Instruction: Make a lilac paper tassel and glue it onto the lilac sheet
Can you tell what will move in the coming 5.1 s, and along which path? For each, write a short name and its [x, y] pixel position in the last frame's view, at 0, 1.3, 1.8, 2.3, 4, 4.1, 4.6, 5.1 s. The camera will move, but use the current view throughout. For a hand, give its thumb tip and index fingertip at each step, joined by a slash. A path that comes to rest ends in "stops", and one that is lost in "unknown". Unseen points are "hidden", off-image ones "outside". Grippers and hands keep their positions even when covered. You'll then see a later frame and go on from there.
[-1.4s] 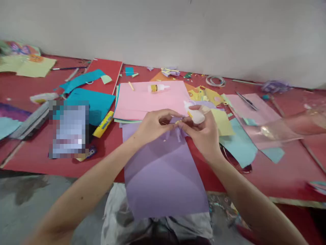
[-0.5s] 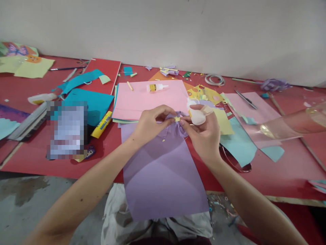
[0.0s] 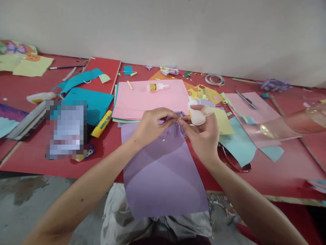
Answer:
lilac paper tassel with yellow band: [177, 124] [177, 121] [174, 119] [171, 119] [174, 120] [176, 120] stops
large white glue bottle: [196, 114] [202, 112] [212, 125] [192, 129] [218, 116] [217, 110] [200, 110] [198, 110]
left hand: [175, 119]/[180, 120] [177, 120]/[173, 110] [172, 117]/[169, 108] [171, 117]/[170, 109] [172, 117]/[169, 109] [174, 118]/[170, 109] [176, 120]/[174, 113] [175, 120]/[174, 113]
right hand: [181, 122]/[191, 108] [184, 119]/[197, 106] [197, 131]/[205, 115] [181, 133]/[187, 122] [204, 125]/[221, 114] [199, 119]/[212, 110] [182, 120]/[195, 110] [182, 119]/[192, 111]

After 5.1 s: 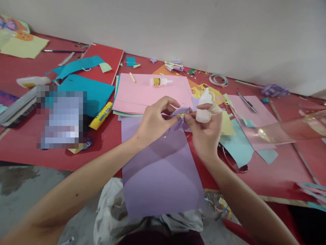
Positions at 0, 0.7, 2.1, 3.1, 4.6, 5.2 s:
lilac paper tassel with yellow band: [181, 118] [179, 119] [182, 121] [186, 134] [181, 121] [180, 121]
large white glue bottle: [204, 108] [204, 111] [207, 111] [196, 117] [208, 110] [205, 111]
left hand: [179, 117]/[179, 109] [179, 118]/[177, 107] [178, 119]/[183, 108] [186, 136]/[191, 118] [183, 117]/[182, 105] [181, 117]/[179, 103]
right hand: [186, 116]/[197, 109] [184, 116]/[197, 109] [184, 119]/[199, 109] [190, 130]/[187, 110] [185, 118]/[200, 106] [183, 117]/[199, 107]

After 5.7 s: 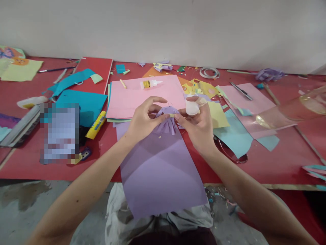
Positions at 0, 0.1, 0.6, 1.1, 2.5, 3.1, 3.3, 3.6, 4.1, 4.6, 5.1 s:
lilac paper tassel with yellow band: [169, 119] [169, 119] [170, 119] [168, 118] [169, 118] [170, 117] [169, 117] [170, 118] [169, 118] [171, 114] [175, 128]
left hand: [170, 116]/[167, 104] [170, 115]/[167, 104] [172, 120]/[170, 109] [170, 119]/[169, 110] [170, 118]/[167, 111] [170, 118]/[167, 108] [171, 118]/[166, 108] [172, 120]/[169, 106] [171, 117]/[167, 105] [173, 115]/[166, 101] [176, 129]/[174, 122]
right hand: [174, 115]/[188, 101] [174, 115]/[189, 101] [176, 114]/[190, 100] [174, 116]/[186, 101] [173, 114]/[187, 100] [173, 115]/[188, 100] [173, 115]/[187, 100] [173, 114]/[188, 100] [178, 111]/[186, 101] [182, 113]/[180, 108] [183, 128]/[184, 129]

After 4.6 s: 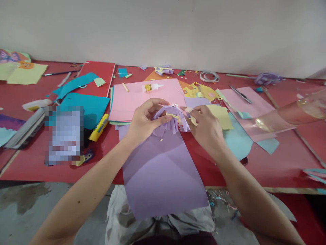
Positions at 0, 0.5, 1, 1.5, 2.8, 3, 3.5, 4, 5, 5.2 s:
lilac paper tassel with yellow band: [173, 117] [178, 131] [182, 137] [181, 131] [178, 128] [177, 130] [176, 131] [175, 131] [163, 145] [163, 144]
left hand: [175, 118]/[168, 105] [179, 132]/[177, 125] [182, 138]/[180, 136] [181, 133]/[182, 127] [179, 128]/[173, 112] [179, 129]/[175, 114] [178, 128]/[174, 113] [177, 127]/[178, 112] [169, 167]/[167, 151] [170, 168]/[167, 152]
right hand: [183, 116]/[181, 111] [185, 132]/[186, 132] [189, 138]/[187, 140] [188, 134]/[186, 134] [184, 126]/[178, 122] [185, 123]/[178, 126] [178, 125]/[177, 119] [178, 125]/[182, 123] [164, 141]/[163, 141] [163, 142]/[162, 142]

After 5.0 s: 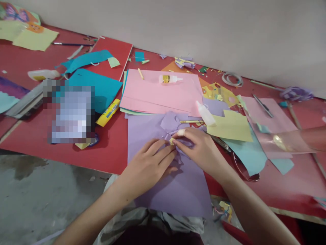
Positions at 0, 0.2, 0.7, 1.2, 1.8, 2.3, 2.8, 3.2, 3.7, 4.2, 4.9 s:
left hand: [176, 168]/[177, 151] [178, 170]/[177, 152] [177, 169]/[177, 153] [178, 166]/[176, 148] [175, 164]/[176, 147] [174, 161]/[175, 146] [173, 153]/[174, 146] [164, 145]/[172, 145] [167, 138]/[171, 145] [168, 138]/[171, 140] [163, 130]/[169, 131]
right hand: [175, 140]/[173, 139] [174, 141]/[173, 140] [174, 139]/[175, 142] [175, 137]/[175, 139] [176, 135]/[176, 137] [177, 135]/[177, 137] [177, 134]/[177, 136] [176, 135]/[177, 137] [175, 140]/[177, 144] [175, 143]/[175, 148] [177, 150]/[173, 147]

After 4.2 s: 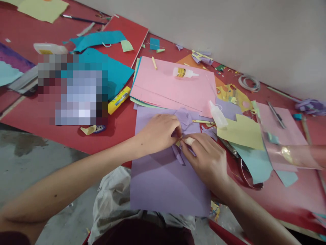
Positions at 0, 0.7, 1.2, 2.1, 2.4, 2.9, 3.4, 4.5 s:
lilac paper tassel with yellow band: [179, 145] [178, 141] [214, 126] [211, 127] [207, 122] [206, 124] [203, 124] [204, 127]
left hand: [176, 135]/[179, 137] [173, 126]/[180, 128] [211, 116]/[213, 106] [205, 121]/[207, 114] [203, 117]/[201, 111] [214, 118]/[201, 117] [211, 121]/[197, 121] [206, 126]/[203, 113]
right hand: [184, 141]/[182, 146] [184, 149]/[180, 145] [222, 121]/[214, 122] [215, 123]/[202, 125] [209, 124]/[203, 122] [207, 124]/[200, 126] [203, 124]/[198, 126] [206, 123]/[203, 120]

